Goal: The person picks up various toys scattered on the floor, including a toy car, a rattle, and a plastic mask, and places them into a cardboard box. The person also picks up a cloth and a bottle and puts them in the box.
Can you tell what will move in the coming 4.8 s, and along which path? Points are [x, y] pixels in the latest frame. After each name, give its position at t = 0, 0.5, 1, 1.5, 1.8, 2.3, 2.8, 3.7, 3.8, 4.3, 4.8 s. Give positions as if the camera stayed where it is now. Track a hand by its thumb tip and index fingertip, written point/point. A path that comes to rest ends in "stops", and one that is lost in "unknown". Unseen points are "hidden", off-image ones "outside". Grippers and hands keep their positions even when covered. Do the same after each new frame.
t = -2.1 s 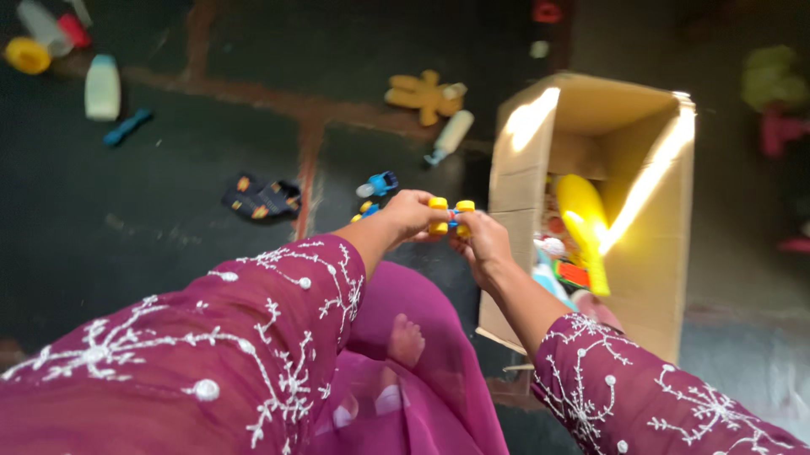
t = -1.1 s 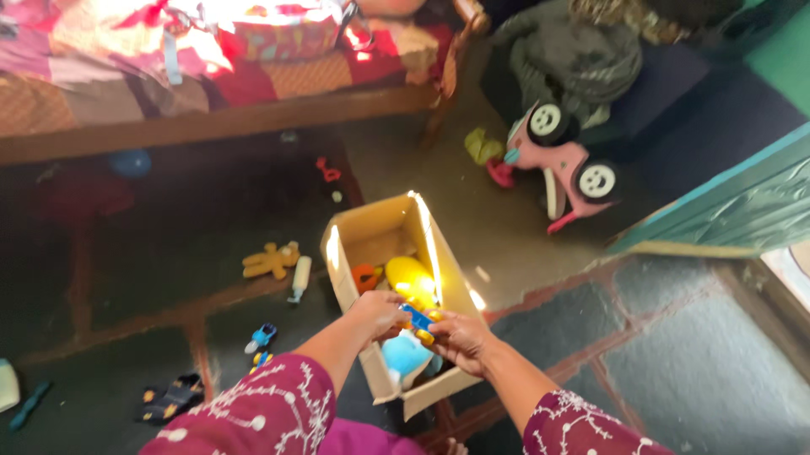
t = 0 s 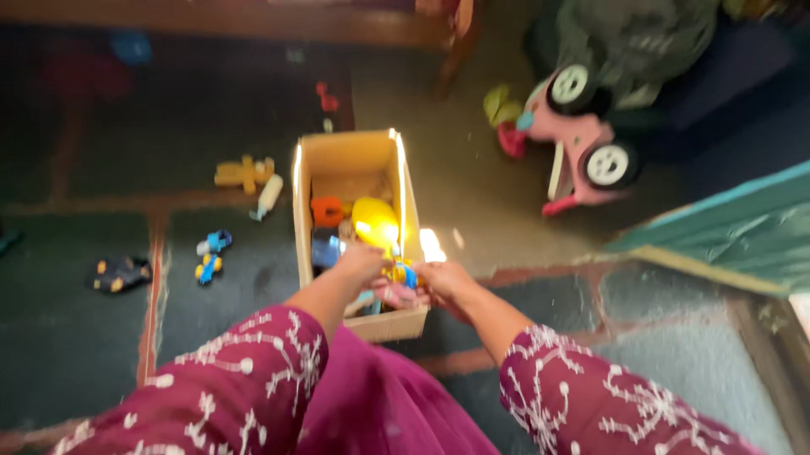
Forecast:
blue toy car with yellow wheels: [402, 272] [391, 300] [393, 269] stops
left hand: [393, 263]/[399, 257] [378, 288]/[382, 289] [354, 281]/[357, 282] [332, 254]/[334, 254] [280, 251]/[281, 252] [155, 285]/[164, 294] outside/[10, 336] outside outside outside outside
right hand: [412, 264]/[408, 271] [401, 303]/[393, 290] [401, 315]/[391, 310] [374, 243]/[369, 244] [311, 239]/[310, 246] [222, 246]/[226, 250] [25, 347]/[56, 332] outside outside [29, 216]/[47, 214] [117, 217]/[124, 221]

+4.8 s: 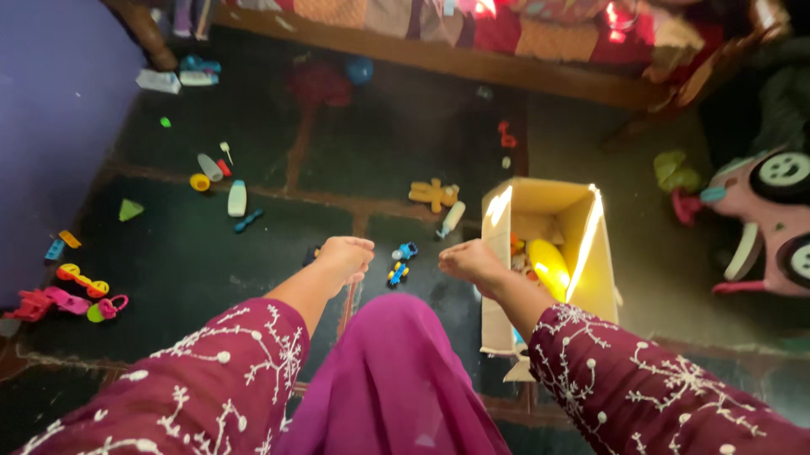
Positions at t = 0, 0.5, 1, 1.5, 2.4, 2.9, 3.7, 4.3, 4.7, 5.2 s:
blue toy car with yellow wheels: [397, 274] [397, 274] [402, 291] [410, 284] [541, 311] [560, 310] hidden hidden hidden hidden
left hand: [371, 257]/[373, 247] [391, 264]/[388, 262] [401, 293]/[395, 297] [413, 283]/[410, 284] [536, 305]/[532, 300] [562, 302]/[555, 299] [514, 265]/[507, 273] [450, 233]/[441, 239] [407, 235]/[401, 244] [368, 221]/[365, 228]
right hand: [444, 255]/[440, 258] [426, 257]/[423, 258] [406, 284]/[410, 283] [416, 272]/[413, 276] [549, 315]/[545, 311] [569, 314]/[566, 311] [557, 311]/[556, 299] [477, 251]/[474, 237] [454, 247]/[451, 230] [428, 232]/[426, 218]

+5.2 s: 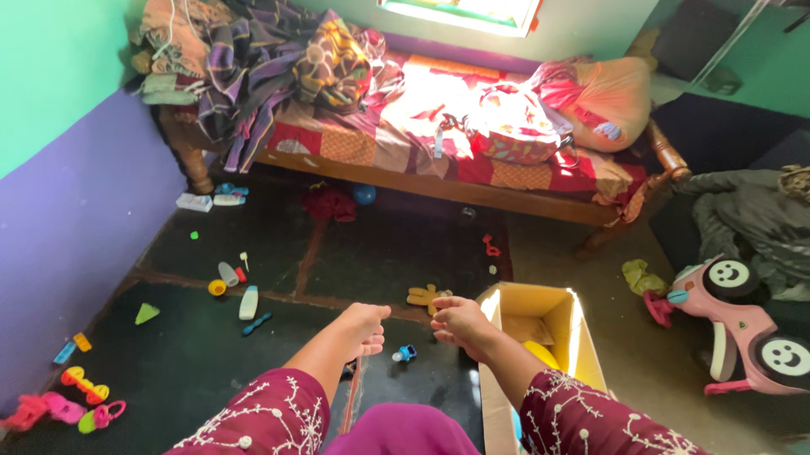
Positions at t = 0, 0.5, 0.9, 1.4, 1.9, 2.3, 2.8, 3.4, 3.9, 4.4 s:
blue pacifier-shaped baby feeder: [405, 354] [405, 354] [405, 354] [405, 354] [414, 371] [419, 377] [441, 338] [501, 332] [572, 341] [597, 339]
left hand: [387, 308]/[383, 317] [389, 319]/[386, 331] [415, 322]/[413, 338] [409, 343]/[405, 359] [405, 375]/[401, 380] [417, 377]/[415, 377] [430, 340]/[430, 333] [489, 323]/[483, 316] [564, 333]/[547, 323] [589, 329]/[582, 326]
right hand: [437, 315]/[434, 305] [441, 319]/[436, 315] [458, 329]/[453, 327] [439, 344]/[436, 338] [425, 369]/[427, 362] [421, 374]/[419, 375] [447, 332]/[445, 329] [517, 337]/[511, 340] [594, 353]/[595, 340] [623, 348]/[614, 336]

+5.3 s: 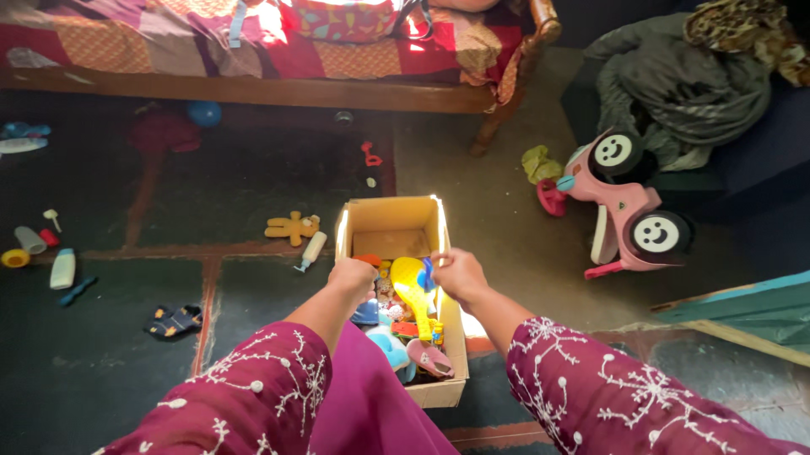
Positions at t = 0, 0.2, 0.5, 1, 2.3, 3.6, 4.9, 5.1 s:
blue pacifier-shaped baby feeder: [428, 273] [398, 270] [370, 278] [370, 278] hidden hidden hidden hidden
left hand: [373, 268]/[372, 271] [366, 269]/[366, 271] [356, 268]/[354, 266] [349, 270]/[353, 272] outside [6, 334]/[15, 332] [178, 305]/[174, 313] [185, 308]/[160, 324]
right hand: [432, 275]/[431, 261] [424, 272]/[420, 260] [431, 312]/[424, 300] [391, 285]/[388, 283] outside [66, 274]/[79, 270] [183, 290]/[193, 286] [189, 297]/[202, 296]

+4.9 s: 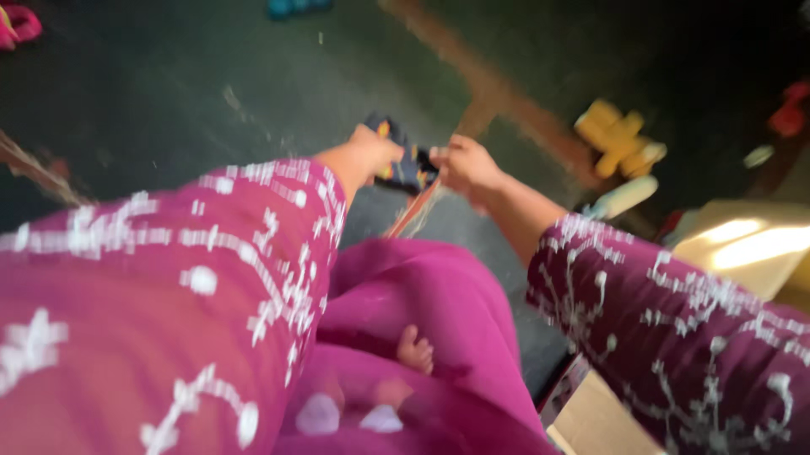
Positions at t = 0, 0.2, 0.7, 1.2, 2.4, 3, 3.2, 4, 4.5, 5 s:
navy floral cloth: [400, 157] [394, 161] [400, 191] [524, 213] outside outside outside [598, 352] stops
left hand: [403, 152]/[383, 148] [402, 159]/[352, 140] [400, 195]/[393, 197] [590, 218]/[575, 186] unknown
right hand: [435, 148]/[445, 147] [420, 149]/[427, 154] [417, 202]/[414, 204] [628, 285]/[611, 277] unknown

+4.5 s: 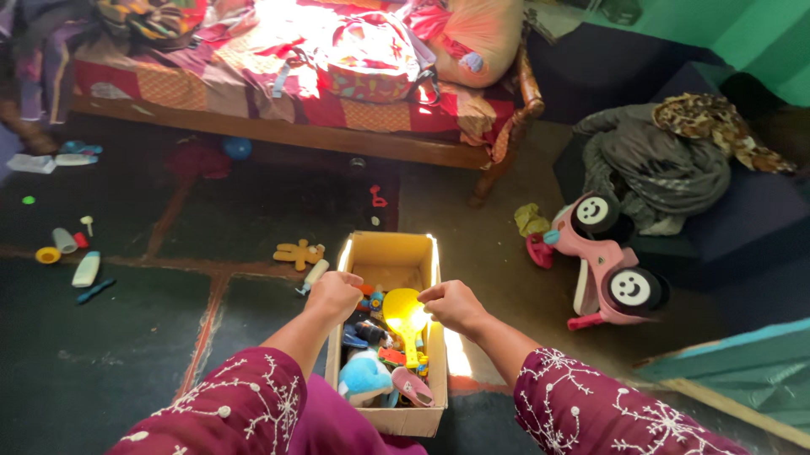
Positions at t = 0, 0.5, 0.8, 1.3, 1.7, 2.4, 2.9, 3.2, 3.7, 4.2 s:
white bottle with blue pump: [315, 274] [315, 274] [315, 274] [315, 274] [315, 274] [315, 274] [315, 274] [315, 274] [350, 276] [346, 275]
left hand: [351, 294]/[358, 282] [320, 299]/[317, 290] [273, 301]/[272, 295] [189, 299]/[192, 293] [202, 296]/[206, 290] [239, 225]/[244, 224] [299, 236]/[297, 237] [322, 256]/[320, 259] [350, 294]/[349, 296] [340, 282]/[339, 283]
right hand: [428, 305]/[420, 300] [394, 285]/[386, 281] [345, 282]/[337, 280] [259, 292]/[257, 285] [274, 288]/[275, 279] [306, 239]/[305, 237] [332, 247]/[331, 248] [340, 258]/[341, 258] [343, 280]/[340, 283] [342, 273]/[338, 278]

